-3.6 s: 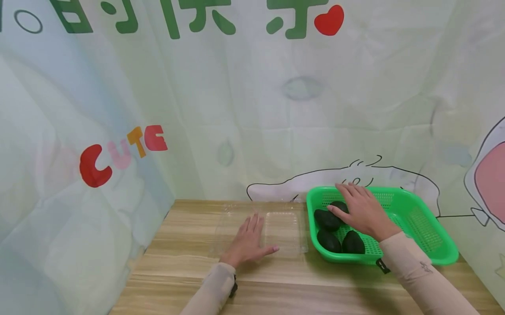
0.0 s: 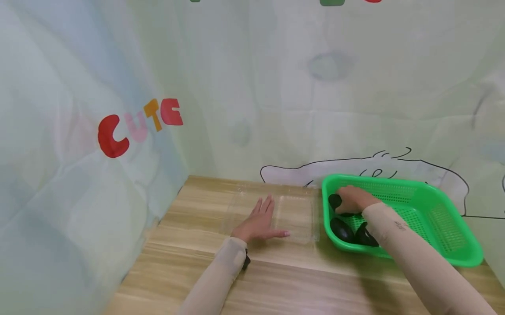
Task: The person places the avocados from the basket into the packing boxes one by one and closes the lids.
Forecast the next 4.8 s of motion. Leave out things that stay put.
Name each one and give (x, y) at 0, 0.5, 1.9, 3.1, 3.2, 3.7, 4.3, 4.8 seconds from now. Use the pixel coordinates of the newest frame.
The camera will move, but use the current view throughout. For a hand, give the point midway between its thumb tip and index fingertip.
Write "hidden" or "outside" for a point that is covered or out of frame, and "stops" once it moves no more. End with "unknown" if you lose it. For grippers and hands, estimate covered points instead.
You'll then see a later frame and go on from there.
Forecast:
dark green avocado: (337, 203) (341, 204) (327, 204) (291, 216) (290, 217) (286, 219) (284, 220) (281, 223)
right hand: (327, 205) (330, 201) (315, 203) (280, 215) (280, 216) (276, 218) stops

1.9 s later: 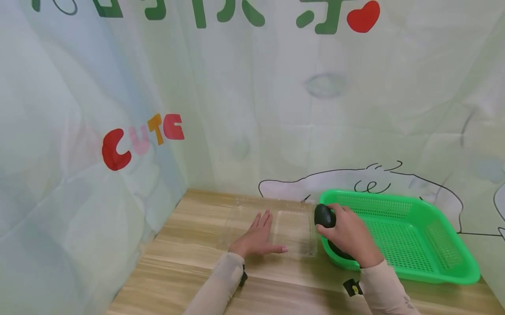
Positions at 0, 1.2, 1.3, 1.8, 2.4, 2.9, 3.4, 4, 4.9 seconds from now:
dark green avocado: (324, 216) (289, 229) (288, 229) (284, 232) (282, 233) (279, 236) stops
right hand: (312, 215) (278, 227) (278, 228) (274, 231) (273, 232) (272, 232) (276, 227) (294, 212) (321, 216)

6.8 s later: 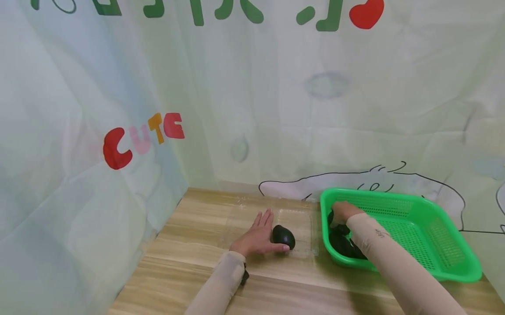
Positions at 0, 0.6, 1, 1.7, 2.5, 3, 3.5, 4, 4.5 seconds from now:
dark green avocado: (334, 220) (334, 220) (334, 220) (337, 219) (344, 218) (346, 213) (347, 211) stops
right hand: (322, 222) (323, 224) (324, 225) (323, 221) (327, 211) (326, 207) (328, 206) (330, 209) (332, 211)

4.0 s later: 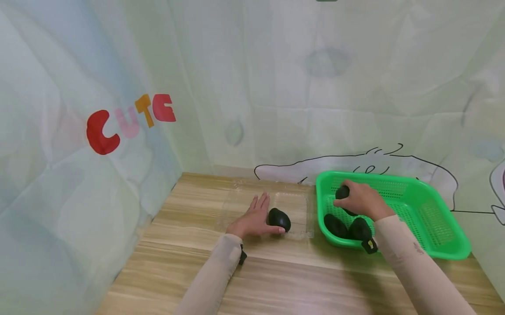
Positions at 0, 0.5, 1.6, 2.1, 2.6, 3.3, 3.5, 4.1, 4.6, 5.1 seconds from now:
dark green avocado: (345, 197) (345, 198) (337, 206) (323, 206) (304, 211) (294, 214) (293, 214) (292, 216) stops
right hand: (326, 194) (328, 196) (321, 200) (309, 202) (290, 206) (283, 209) (282, 209) (281, 211) (281, 212) (282, 207)

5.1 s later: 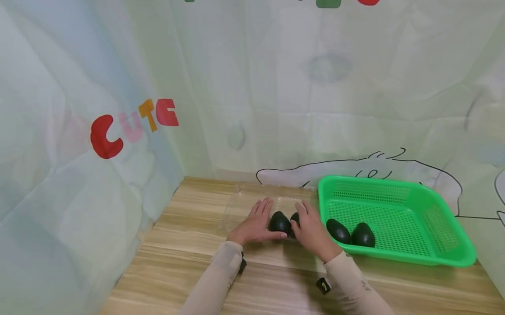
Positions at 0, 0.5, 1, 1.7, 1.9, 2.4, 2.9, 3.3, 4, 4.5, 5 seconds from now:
dark green avocado: (363, 234) (363, 234) (363, 234) (363, 234) (365, 238) (364, 237) (361, 227) (360, 223) (356, 214) (353, 206) (349, 201)
right hand: (284, 211) (310, 189) (331, 190) (348, 225) (348, 232) (344, 231) (344, 220) (344, 218) (341, 207) (339, 203) (337, 200)

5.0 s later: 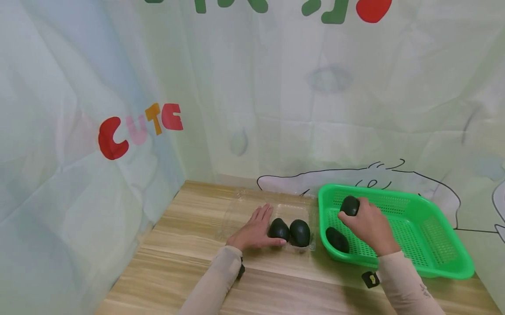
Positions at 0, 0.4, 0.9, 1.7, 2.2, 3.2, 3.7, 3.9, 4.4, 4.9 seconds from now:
dark green avocado: (350, 207) (344, 207) (325, 207) (291, 208) (285, 206) (279, 209) (282, 210) stops
right hand: (338, 207) (332, 206) (315, 203) (282, 205) (276, 205) (272, 208) (274, 209) (280, 205) (305, 187) (320, 215)

